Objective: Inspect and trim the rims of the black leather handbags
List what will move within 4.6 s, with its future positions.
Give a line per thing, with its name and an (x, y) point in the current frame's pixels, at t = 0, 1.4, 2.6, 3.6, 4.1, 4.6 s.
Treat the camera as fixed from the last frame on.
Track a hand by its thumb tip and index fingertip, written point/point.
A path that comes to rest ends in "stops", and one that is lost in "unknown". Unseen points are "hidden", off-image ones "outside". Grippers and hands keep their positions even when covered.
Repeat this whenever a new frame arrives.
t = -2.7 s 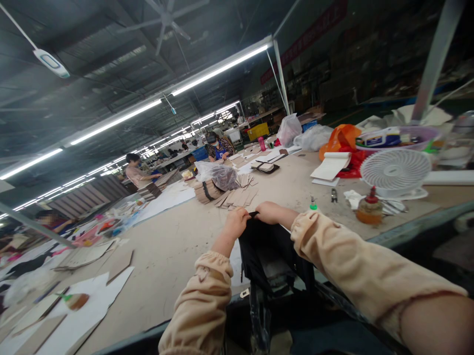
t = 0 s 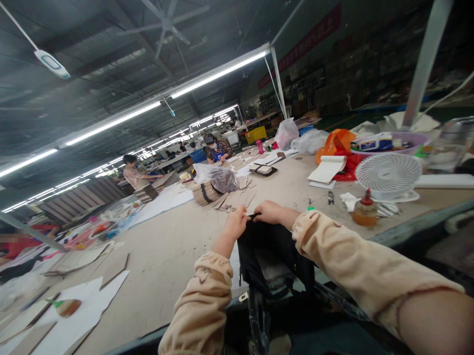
left hand: (248, 218)/(247, 212) (248, 221)/(247, 219) (243, 221)/(243, 222) (243, 222)/(244, 222) (246, 220)/(246, 220) (247, 220)/(246, 219)
right hand: (254, 220)/(257, 220) (253, 219)/(255, 218) (244, 221)/(247, 221) (251, 221)/(254, 221) (253, 220)/(256, 219) (255, 220)/(258, 219)

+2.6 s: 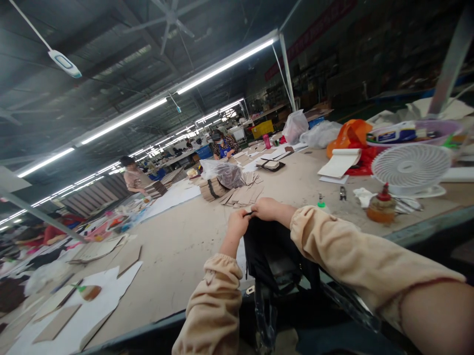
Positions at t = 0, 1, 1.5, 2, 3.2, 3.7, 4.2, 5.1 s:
black leather handbag: (278, 253) (277, 252) (281, 252) (278, 250) (250, 268) (247, 276) (245, 284) (275, 251)
right hand: (252, 216)/(255, 215) (259, 216)/(263, 216) (261, 215)/(264, 214) (264, 214)/(266, 214) (289, 291)/(270, 264) unknown

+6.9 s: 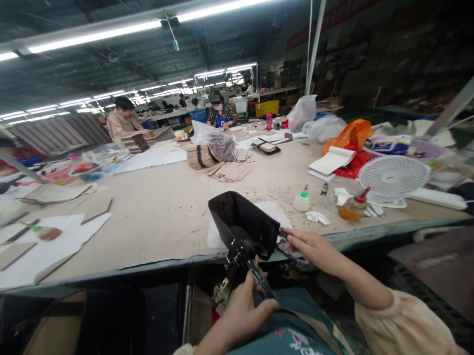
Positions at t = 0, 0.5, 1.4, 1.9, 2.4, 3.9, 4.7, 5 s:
black leather handbag: (244, 229) (233, 231) (243, 228) (247, 227) stops
left hand: (273, 303)/(262, 265) (265, 297)/(263, 280) (262, 302)/(262, 291) (264, 305)/(265, 294) (267, 307)/(267, 292) (268, 302)/(267, 293) (268, 305)/(267, 296) (267, 303)/(267, 297)
right hand: (287, 239)/(277, 231) (266, 272)/(253, 260) (270, 286)/(249, 281) (268, 256)/(261, 253) (269, 264)/(271, 271) (265, 262)/(259, 244) (260, 260)/(264, 255) (259, 253)/(264, 255)

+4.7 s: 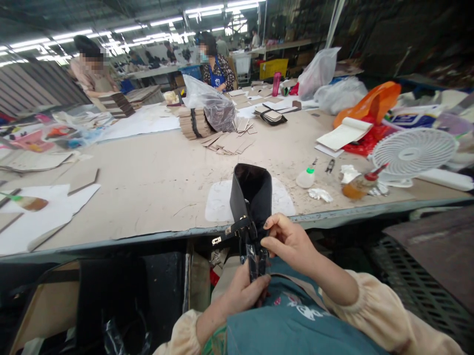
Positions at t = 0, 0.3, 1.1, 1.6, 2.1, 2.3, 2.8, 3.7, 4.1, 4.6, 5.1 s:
black leather handbag: (251, 203) (250, 203) (249, 205) (253, 204) (251, 204) (253, 204) (246, 205) (251, 204) (255, 206) (257, 206) (260, 207)
left hand: (267, 276)/(265, 268) (267, 275)/(266, 268) (270, 277)/(268, 271) (270, 276)/(269, 270) (271, 277)/(270, 270) (271, 277)/(270, 270) (268, 273)/(267, 270) (269, 276)/(267, 269) (271, 279)/(273, 268) (272, 283)/(276, 273) (271, 283)/(275, 268)
right hand: (263, 237)/(268, 232) (264, 231)/(267, 232) (263, 245)/(264, 206) (268, 214)/(270, 192) (266, 228)/(276, 194) (269, 212)/(279, 186) (265, 259)/(270, 216) (278, 255)/(266, 234) (281, 265)/(268, 260) (274, 244)/(262, 222) (265, 238)/(278, 237)

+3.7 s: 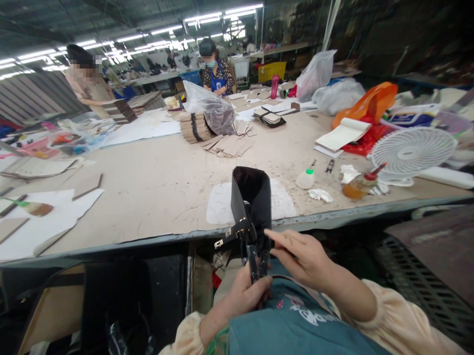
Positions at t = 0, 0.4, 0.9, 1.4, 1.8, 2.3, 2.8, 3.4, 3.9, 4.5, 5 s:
black leather handbag: (251, 205) (254, 207) (257, 207) (259, 208) (259, 208) (262, 209) (267, 215) (274, 228) stops
left hand: (269, 276)/(268, 269) (272, 280)/(274, 269) (272, 283)/(277, 274) (272, 283)/(275, 269) (272, 283)/(275, 271) (273, 284)/(276, 272) (277, 292)/(275, 280) (257, 291)/(260, 286) (259, 290)/(263, 286) stops
right hand: (278, 255)/(265, 235) (281, 266)/(268, 260) (274, 245)/(261, 223) (264, 239)/(278, 238) (266, 226)/(274, 238) (265, 232)/(279, 238) (280, 222)/(292, 236) (306, 243)/(300, 230) (271, 225)/(269, 207) (272, 239)/(262, 220) (267, 226)/(261, 205)

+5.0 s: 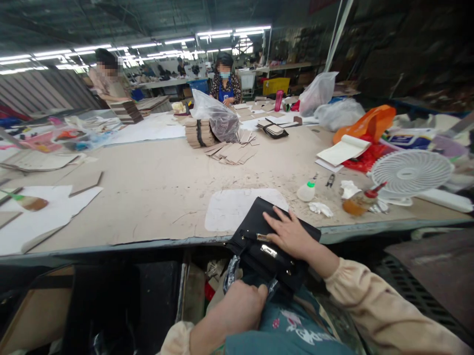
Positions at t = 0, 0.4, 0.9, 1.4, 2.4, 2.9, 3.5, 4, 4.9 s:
black leather handbag: (276, 242) (274, 242) (274, 245) (257, 198) (246, 229) (256, 233) (251, 232) (261, 238) (266, 239)
left hand: (257, 310)/(260, 304) (261, 311)/(262, 304) (260, 312)/(262, 306) (215, 231)/(221, 227) (229, 261)/(226, 256) (232, 261)/(234, 257) (230, 262)/(236, 262) (233, 261)/(241, 263) (240, 264)/(244, 268)
right hand: (267, 239)/(261, 217) (270, 234)/(265, 214) (299, 212)/(301, 202) (320, 237)/(308, 235) (269, 249)/(260, 248) (278, 244)/(279, 242) (234, 238)/(233, 215) (252, 219)/(255, 201) (256, 216)/(261, 204)

